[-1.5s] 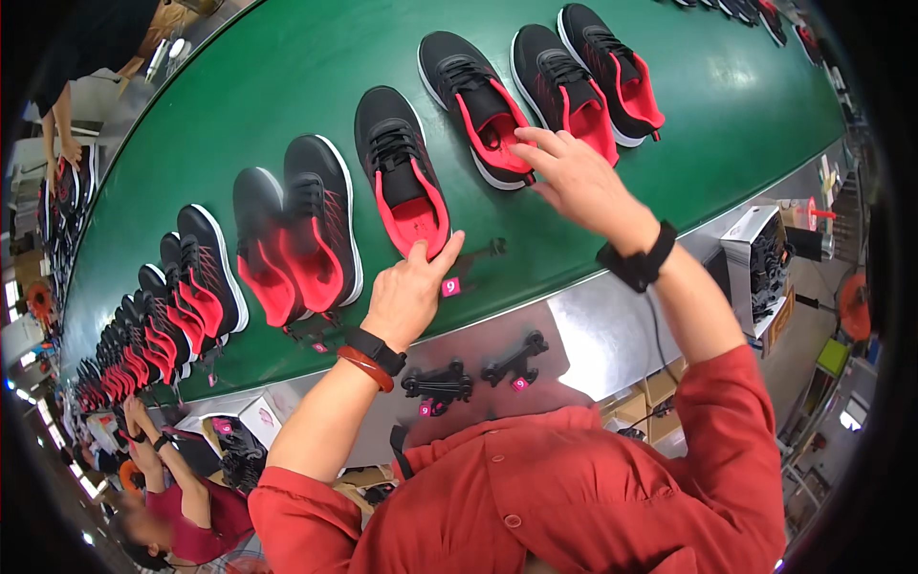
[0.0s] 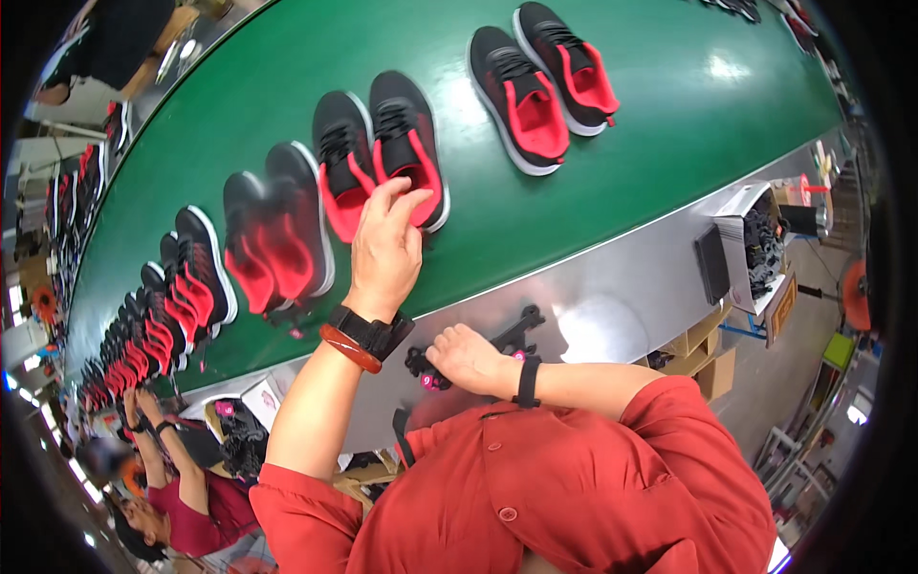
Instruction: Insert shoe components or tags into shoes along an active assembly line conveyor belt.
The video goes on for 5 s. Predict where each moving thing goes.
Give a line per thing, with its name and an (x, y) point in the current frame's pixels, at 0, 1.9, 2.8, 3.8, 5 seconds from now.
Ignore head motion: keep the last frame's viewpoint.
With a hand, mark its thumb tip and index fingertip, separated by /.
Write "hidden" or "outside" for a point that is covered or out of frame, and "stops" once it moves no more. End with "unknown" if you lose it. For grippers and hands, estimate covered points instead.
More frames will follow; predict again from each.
black sneaker with black laces: (516, 100) (462, 116) (445, 129) (444, 136) (424, 181)
black sneaker with black laces: (567, 67) (545, 93) (518, 101) (511, 106) (484, 164)
black shoe hanger with pink tag: hidden (515, 185) (497, 201) (499, 203) (466, 265)
small stack of black hangers: (426, 367) (483, 341) stops
left hand: (397, 224)/(421, 194) (476, 210)/(490, 194) (462, 217)/(478, 202) (470, 220)/(483, 201) (449, 347)/(438, 326)
right hand: (444, 361)/(444, 358) (553, 171)/(557, 155) (533, 194)/(540, 174) (530, 188)/(533, 184) (604, 249)/(608, 226)

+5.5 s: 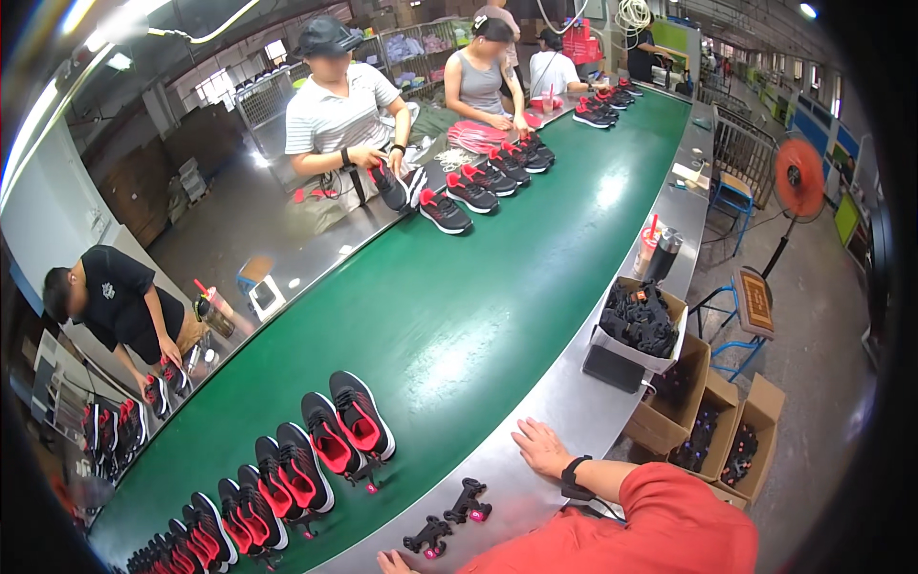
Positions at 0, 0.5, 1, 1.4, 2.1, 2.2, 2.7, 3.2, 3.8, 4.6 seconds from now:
black sneaker with black laces: hidden hidden hidden (359, 378) (359, 378) (359, 378) (359, 378) (359, 378) (359, 378) (360, 404)
small stack of black hangers: (427, 537) (427, 537) (427, 537) (427, 537) (432, 534) (431, 541) (435, 547) (456, 469) (531, 450) hidden
left hand: (408, 567)/(393, 549) (415, 562)/(397, 543) (417, 562)/(400, 541) (416, 562)/(404, 543) (413, 563)/(401, 541) (406, 565)/(389, 543) (404, 565)/(392, 541) (388, 537)/(374, 511) (367, 447)/(359, 423) (402, 445)/(398, 434)
right hand: (524, 452)/(515, 434) (538, 466)/(534, 440) (537, 480)/(533, 436) (544, 479)/(538, 431) (453, 529)/(442, 520) (445, 532)/(445, 529) (439, 545)/(438, 541) (475, 465)/(466, 461) (547, 444)/(544, 439) (431, 441)/(425, 425)

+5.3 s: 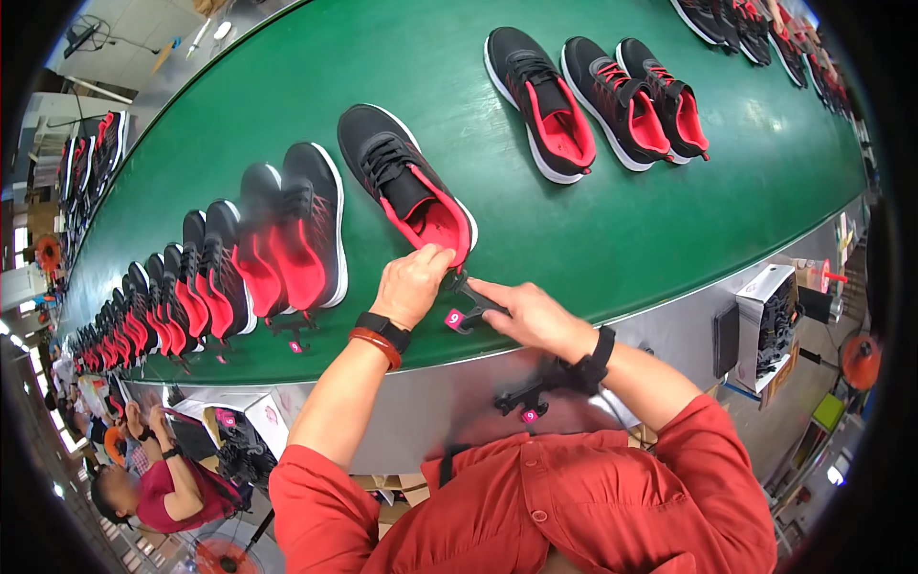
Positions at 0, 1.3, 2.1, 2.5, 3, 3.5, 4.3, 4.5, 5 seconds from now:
black sneaker with black laces: (406, 184) (384, 189) (367, 200) (350, 206) stops
black sneaker with black laces: (539, 105) (493, 140) (439, 160) (418, 172) stops
small strap sneaker with red laces: (614, 103) (614, 103) (614, 103) (614, 103) (556, 108) (533, 179) (516, 193) stops
small strap sneaker with red laces: (663, 99) (663, 99) (663, 99) (622, 92) (609, 110) (591, 168) (573, 162) stops
black shoe hanger with pink tag: (470, 303) (456, 257) (426, 295) (412, 299) (395, 305) (395, 305) (395, 305) (395, 305) hidden
left hand: (440, 266)/(448, 249) (414, 284)/(433, 255) (395, 307)/(419, 277) (475, 262)/(496, 234) (587, 186)/(595, 175) (558, 260)/(566, 245) (464, 464)/(462, 457) (476, 464)/(478, 461) (483, 496)/(485, 489)
right hand: (488, 315)/(471, 277) (497, 245)/(504, 223) (471, 261)/(455, 237) (659, 158)/(658, 131) (630, 181)/(633, 171) (608, 253)/(604, 226) (595, 214)/(579, 186) (602, 203)/(580, 171) (403, 513)/(390, 522)

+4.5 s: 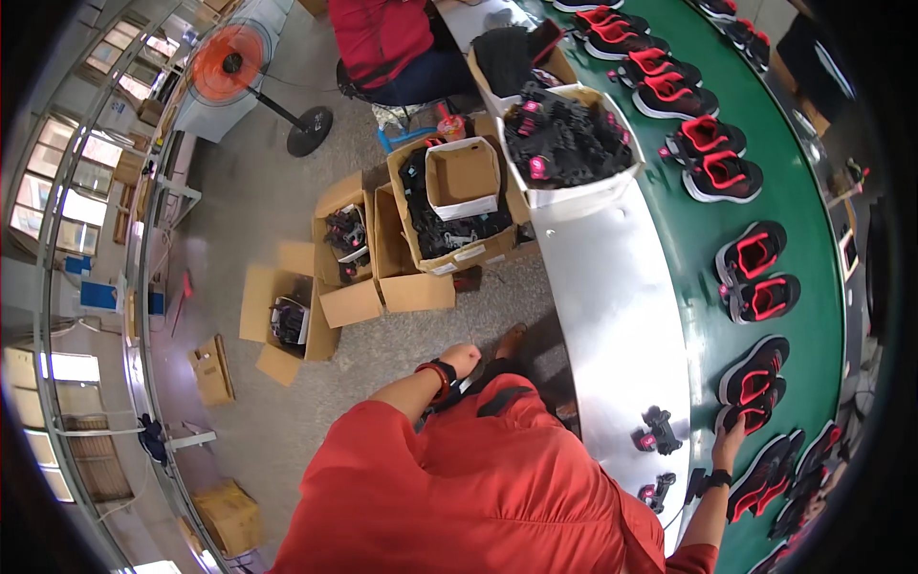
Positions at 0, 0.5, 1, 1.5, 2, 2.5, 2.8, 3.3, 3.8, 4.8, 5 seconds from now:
thick bundle of black hangers: hidden hidden hidden hidden (356, 240) (356, 240) (356, 240) (343, 273) (331, 264) (331, 275) (330, 276)
left hand: (478, 358)/(476, 359) (424, 366)/(429, 368) (366, 383)/(372, 382) (346, 357)/(352, 356) (342, 309)/(347, 306) (353, 296)/(357, 292) (350, 288)/(355, 286) (336, 277)/(347, 272) (329, 273)/(336, 266) (346, 285)/(350, 280) (349, 289)/(354, 284)
right hand: (723, 431)/(744, 411) (539, 302)/(524, 285) (369, 271)/(370, 268) (359, 236)/(363, 238) (361, 242)/(364, 242) (366, 232)/(357, 224) (368, 230)/(362, 227) (345, 278)/(350, 282) (334, 269)/(342, 255) (338, 278)/(339, 278) (333, 278)/(336, 277)

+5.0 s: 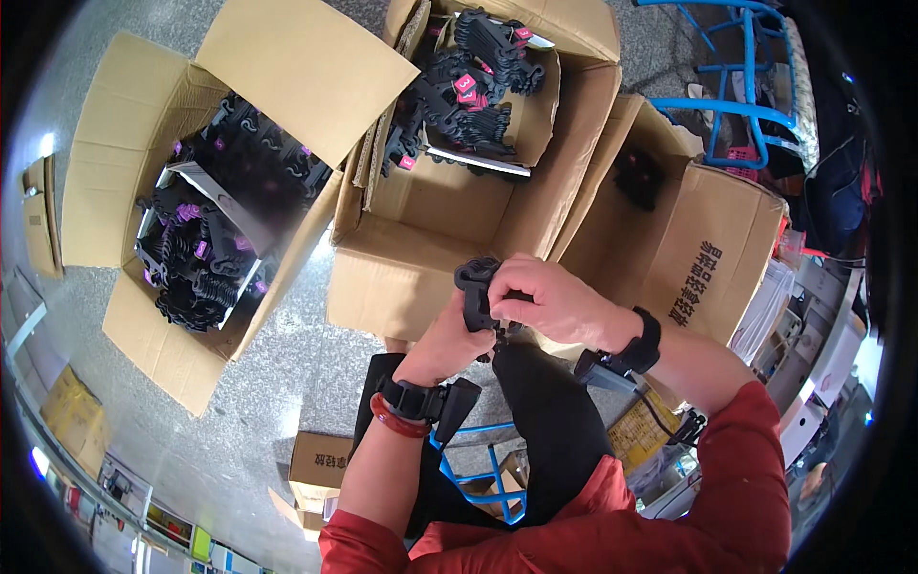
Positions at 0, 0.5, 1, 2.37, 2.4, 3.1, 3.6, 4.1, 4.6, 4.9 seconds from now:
thick bundle of black hangers: (482, 294) (506, 307) (455, 268) (541, 139) (542, 138) (541, 110) (541, 110) hidden hidden hidden
black shoe hanger with pink tag: hidden hidden hidden hidden hidden (526, 148) (560, 167) (702, 448) (715, 495) (727, 515)
left hand: (497, 331)/(489, 294) (486, 337)/(488, 255) (460, 290)/(465, 259) (504, 170)/(511, 164) (505, 168)/(510, 165) (477, 98)/(489, 149) (491, 164)/(475, 180) (659, 443)/(659, 409) (702, 499)/(708, 478) (712, 520)/(716, 512)
right hand: (497, 316)/(500, 308) (549, 316)/(554, 301) (512, 357)/(521, 361) (550, 186)/(538, 186) (551, 183)/(542, 183) (530, 151)/(538, 162) (560, 186)/(566, 199) (673, 502)/(672, 490) (607, 524)/(606, 520) (621, 532)/(613, 530)

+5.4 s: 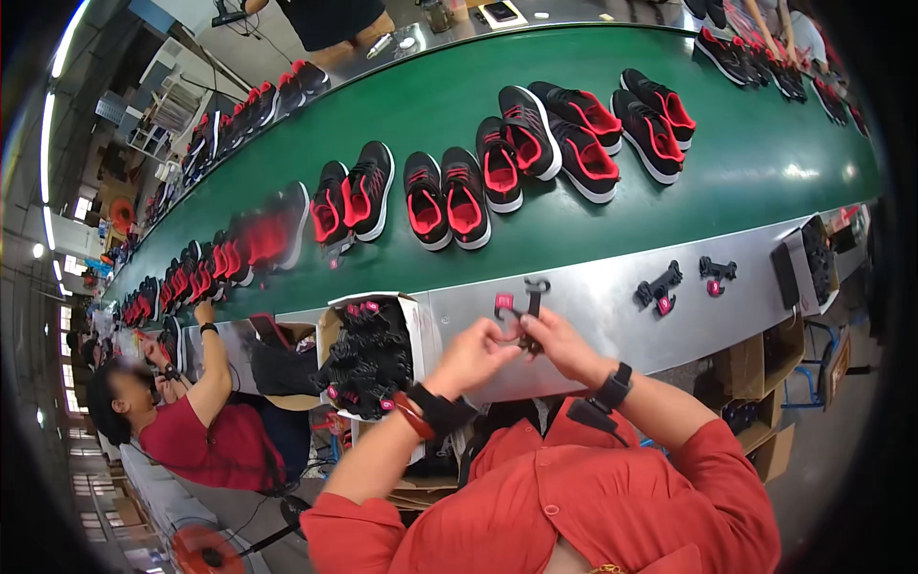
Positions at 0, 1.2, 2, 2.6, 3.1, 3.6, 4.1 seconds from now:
small strap sneaker with red laces: (426, 201) (426, 205) (411, 217) (402, 206) (402, 206) hidden hidden
small strap sneaker with red laces: (465, 197) (465, 197) (452, 196) (438, 192) (438, 192) hidden hidden
black shoe hanger with pink tag: (521, 313) (421, 272) (425, 261) (412, 250) hidden hidden hidden
left hand: (512, 351)/(501, 338) (418, 273)/(442, 250) (397, 278)/(415, 266) (372, 284)/(390, 248) (411, 538)/(407, 530) (443, 528)/(446, 526) (441, 505)/(436, 510)
right hand: (524, 318)/(512, 324) (432, 256)/(438, 268) (454, 251)/(455, 247) (467, 231)/(449, 214) (544, 453)/(535, 459) (557, 479)/(553, 480) (564, 484)/(565, 483)

